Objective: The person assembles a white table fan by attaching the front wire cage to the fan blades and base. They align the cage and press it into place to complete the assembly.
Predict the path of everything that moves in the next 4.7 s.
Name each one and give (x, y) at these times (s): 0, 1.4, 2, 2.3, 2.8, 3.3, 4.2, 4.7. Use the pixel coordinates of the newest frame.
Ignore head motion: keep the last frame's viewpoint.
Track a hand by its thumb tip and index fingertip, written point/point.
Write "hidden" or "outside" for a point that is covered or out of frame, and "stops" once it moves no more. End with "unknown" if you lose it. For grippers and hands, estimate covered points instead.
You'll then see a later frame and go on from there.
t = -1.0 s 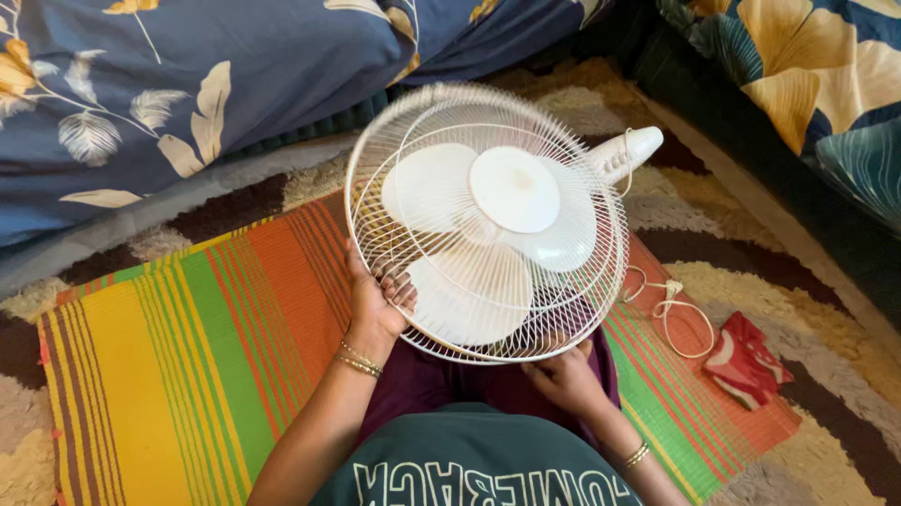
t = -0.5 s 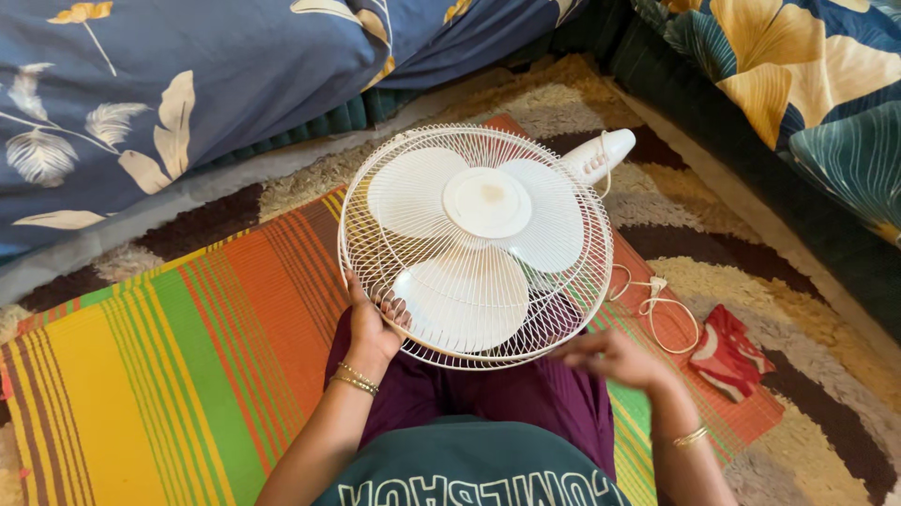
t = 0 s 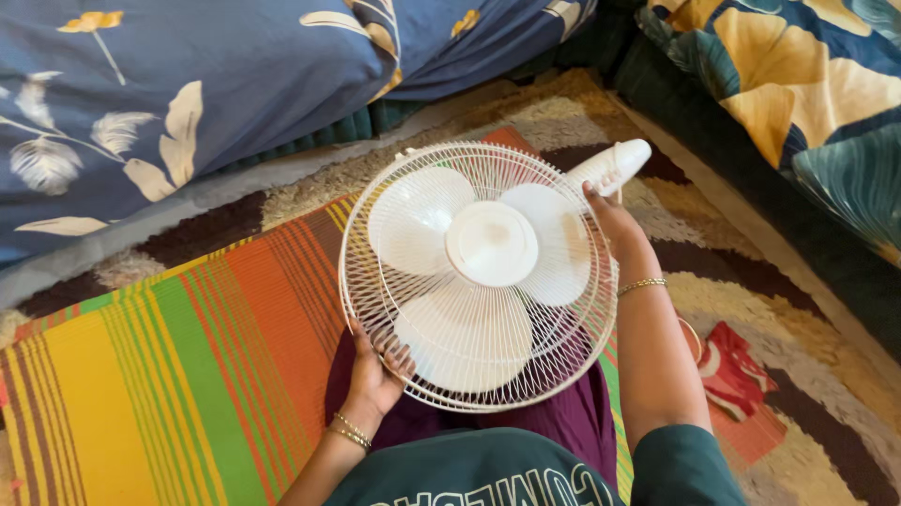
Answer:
white front wire fan cage: (484, 264) (475, 275) (471, 277) (469, 279) (474, 287) stops
white table fan body with blades: (481, 270) (453, 269) (424, 272) (431, 266) (467, 256) (467, 245) (469, 229) (475, 229)
left hand: (350, 319)/(377, 353) (347, 348)/(370, 373) (369, 261)/(348, 247) (375, 200)/(338, 192) (442, 156)/(423, 169) (441, 160)/(432, 176) (441, 156)/(428, 171) (429, 152)/(419, 167)
right hand: (587, 188)/(590, 200) (567, 197)/(583, 196) (555, 211)/(587, 205) (551, 218)/(589, 209) (553, 228)/(592, 214) (553, 228)/(592, 212) (554, 227)/(593, 210) (595, 209)/(593, 203)

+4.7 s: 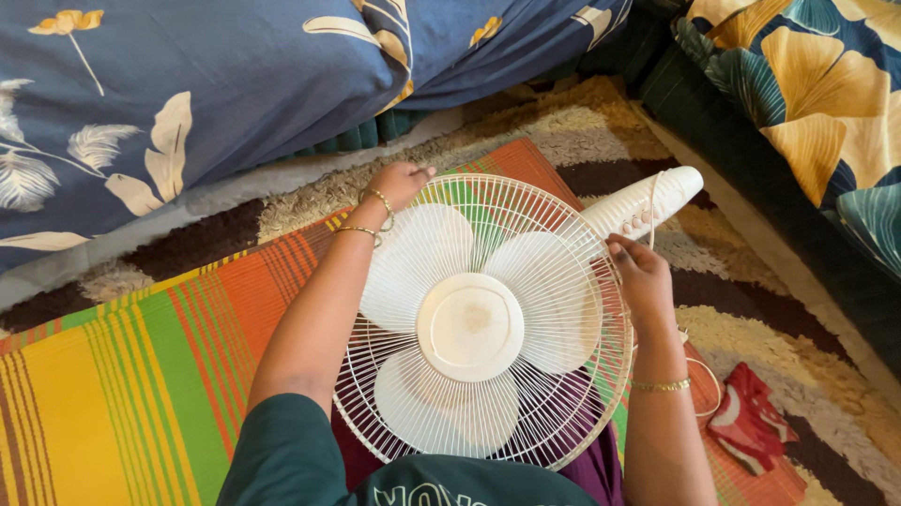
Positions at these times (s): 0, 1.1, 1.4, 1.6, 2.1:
white front wire fan cage: (472, 326) (463, 340) (459, 346) (457, 350) (453, 353)
white table fan body with blades: (479, 312) (493, 278) stops
left hand: (433, 172)/(421, 185) (421, 170)/(399, 190) (412, 167)/(386, 194) (402, 162)/(387, 189) (411, 160)/(379, 191)
right hand: (612, 247)/(609, 238) (578, 207)/(571, 227) (576, 208)/(571, 226) (581, 206)/(574, 220) (589, 206)/(574, 223)

